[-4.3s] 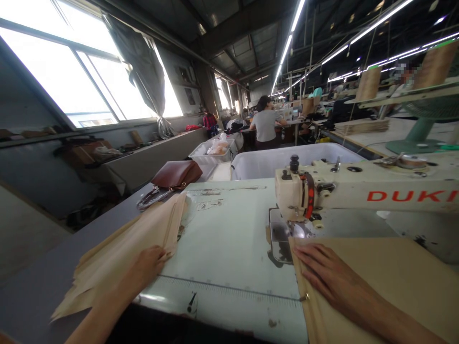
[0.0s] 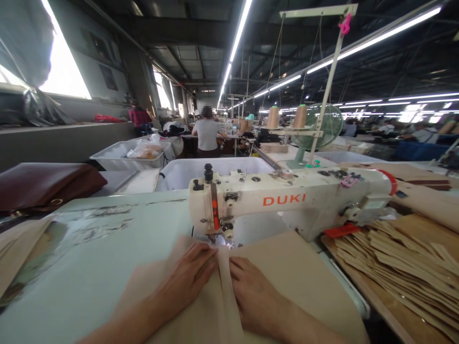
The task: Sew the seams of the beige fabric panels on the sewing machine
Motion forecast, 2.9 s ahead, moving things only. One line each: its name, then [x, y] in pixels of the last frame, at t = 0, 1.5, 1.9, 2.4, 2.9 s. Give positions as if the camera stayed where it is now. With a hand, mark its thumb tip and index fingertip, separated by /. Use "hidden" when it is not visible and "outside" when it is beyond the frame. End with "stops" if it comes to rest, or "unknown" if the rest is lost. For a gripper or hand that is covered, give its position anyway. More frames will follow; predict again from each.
beige fabric panel with slot: [176, 306] [161, 320] [167, 301] [172, 290] [175, 274]
beige fabric panel with zipper: [287, 289] [285, 298] [283, 294] [281, 285] [280, 275]
left hand: [213, 263]/[220, 250] [207, 314]/[214, 278] [213, 312]/[219, 274] [214, 306]/[217, 269] [213, 286]/[216, 251]
right hand: [226, 302]/[219, 295] [227, 292]/[215, 287] [234, 257]/[228, 265] [222, 276]/[211, 262] [223, 263]/[216, 252]

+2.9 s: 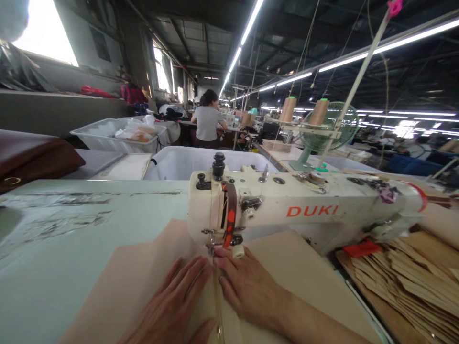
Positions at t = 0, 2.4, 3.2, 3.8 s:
beige fabric panel with slot: [158, 296] hidden outside outside
beige fabric panel with zipper: [287, 294] outside outside [302, 330]
right hand: [222, 280]/[214, 264] outside outside outside

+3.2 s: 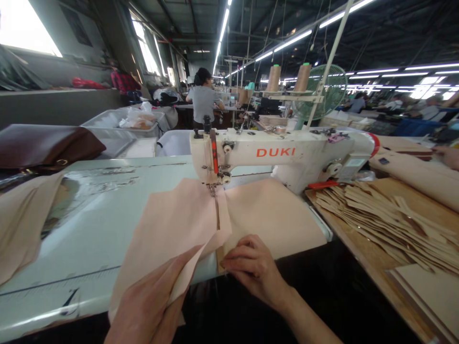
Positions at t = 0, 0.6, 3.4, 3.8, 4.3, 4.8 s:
beige fabric panel with slot: [171, 241] [177, 251] [179, 221] [177, 219] [179, 211] [178, 200]
beige fabric panel with zipper: [267, 220] [267, 219] [261, 202] [260, 199] [259, 195] [254, 187]
left hand: [193, 279]/[202, 247] [191, 300]/[221, 285] unknown
right hand: [228, 270]/[220, 267] [234, 266]/[234, 277] [219, 201]/[219, 200] [218, 190]/[218, 192] [225, 203]/[215, 201] [223, 204]/[212, 200]

